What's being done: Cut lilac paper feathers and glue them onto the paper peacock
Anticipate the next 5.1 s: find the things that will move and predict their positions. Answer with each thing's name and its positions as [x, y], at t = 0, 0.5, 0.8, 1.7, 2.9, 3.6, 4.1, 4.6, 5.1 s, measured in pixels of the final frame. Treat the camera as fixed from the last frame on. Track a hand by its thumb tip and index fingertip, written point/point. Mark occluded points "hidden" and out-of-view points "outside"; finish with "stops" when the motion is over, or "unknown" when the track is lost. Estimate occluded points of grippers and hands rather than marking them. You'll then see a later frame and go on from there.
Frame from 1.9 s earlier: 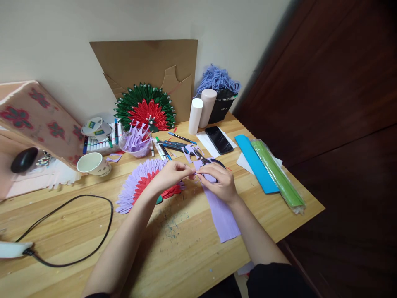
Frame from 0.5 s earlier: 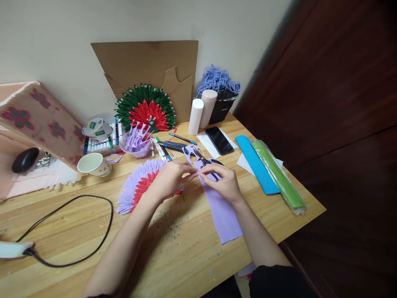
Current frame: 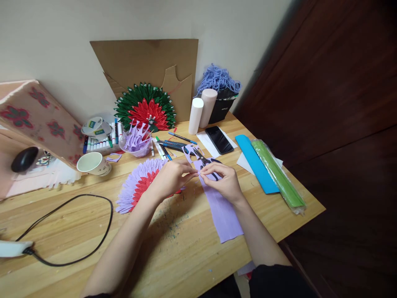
left hand: [200, 176]/[200, 176] [196, 173]/[197, 175] [196, 173]/[196, 172] [203, 171]/[199, 161] [199, 170]/[197, 170] [199, 168]/[197, 171] [196, 164]/[194, 171] [196, 165]/[194, 170] [194, 162]/[192, 168]
right hand: [202, 175]/[203, 177] [201, 173]/[201, 171] [199, 174]/[200, 170] [201, 168]/[200, 167] [201, 167]/[201, 167] [201, 167]/[199, 166] [201, 169]/[200, 166] [203, 168]/[201, 169] [203, 170]/[201, 170]

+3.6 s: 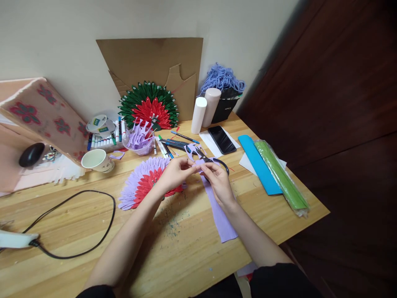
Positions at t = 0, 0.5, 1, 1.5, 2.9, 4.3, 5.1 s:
right hand: [203, 166]/[201, 165] [203, 168]/[202, 165] [205, 167]/[203, 168] [205, 169]/[203, 169] [205, 172]/[206, 165] [206, 170]/[205, 170] [209, 169]/[208, 168]

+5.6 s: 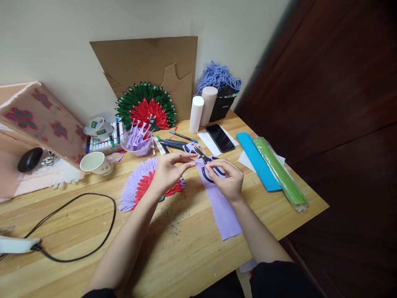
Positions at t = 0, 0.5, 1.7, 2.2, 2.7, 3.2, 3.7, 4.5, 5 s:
left hand: [197, 163]/[198, 155] [200, 170]/[200, 165] [197, 168]/[199, 165] [201, 169]/[200, 169] [202, 173]/[201, 167] [202, 171]/[202, 170] [198, 165]/[195, 167] [200, 169]/[198, 171] [199, 169]/[196, 171]
right hand: [209, 168]/[208, 167] [206, 170]/[206, 170] [208, 169]/[206, 168] [205, 170]/[204, 170] [204, 171]/[203, 171] [204, 171]/[203, 172] [207, 170]/[205, 169] [201, 167]/[199, 169] [203, 166]/[202, 165]

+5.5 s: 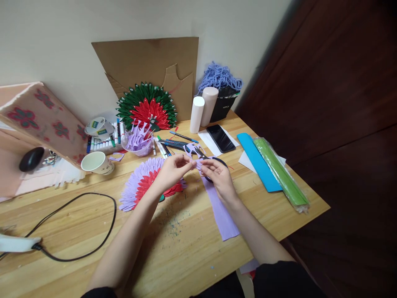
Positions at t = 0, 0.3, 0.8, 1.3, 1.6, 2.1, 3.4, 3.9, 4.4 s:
small lilac paper feather: [198, 164] [199, 163] [199, 163] [199, 163] [197, 163] [198, 165] [200, 165] [197, 168] [137, 226]
left hand: [198, 162]/[195, 166] [197, 161]/[194, 165] [197, 161]/[194, 164] [197, 161]/[193, 164] [194, 157]/[193, 164] [197, 164]/[197, 168] [198, 164]/[197, 169] [195, 170]/[195, 171] [123, 216]/[140, 232]
right hand: [201, 168]/[201, 162] [202, 169]/[202, 165] [206, 168]/[204, 168] [207, 169]/[205, 168] [207, 169]/[205, 168] [203, 170]/[200, 168] [204, 170]/[203, 170] [199, 174]/[198, 172] [154, 225]/[142, 230]

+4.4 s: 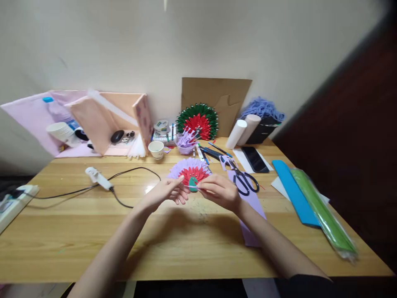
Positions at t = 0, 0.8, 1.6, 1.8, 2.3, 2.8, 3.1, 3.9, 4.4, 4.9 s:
small lilac paper feather: [192, 187] [87, 209] [84, 205] [84, 205] [86, 204] [85, 204] [85, 205] [76, 210] [121, 191] [199, 148]
white hot glue gun: [97, 177] [102, 181] [108, 196] [108, 196] [108, 196] [108, 196] [106, 197] [98, 178] stops
left hand: [185, 177]/[189, 194] [83, 209]/[88, 210] [78, 204]/[83, 204] [79, 204]/[84, 203] [80, 204]/[85, 203] [80, 205]/[85, 204] [79, 205]/[84, 204] [70, 210]/[78, 210] [117, 189]/[122, 190] [196, 145]/[196, 149]
right hand: [202, 191]/[197, 189] [96, 193]/[102, 185] [105, 206]/[107, 206] [105, 206]/[108, 206] [105, 206]/[107, 203] [105, 207]/[106, 203] [104, 207]/[105, 202] [99, 188]/[102, 188] [137, 186]/[136, 183] [212, 154]/[211, 148]

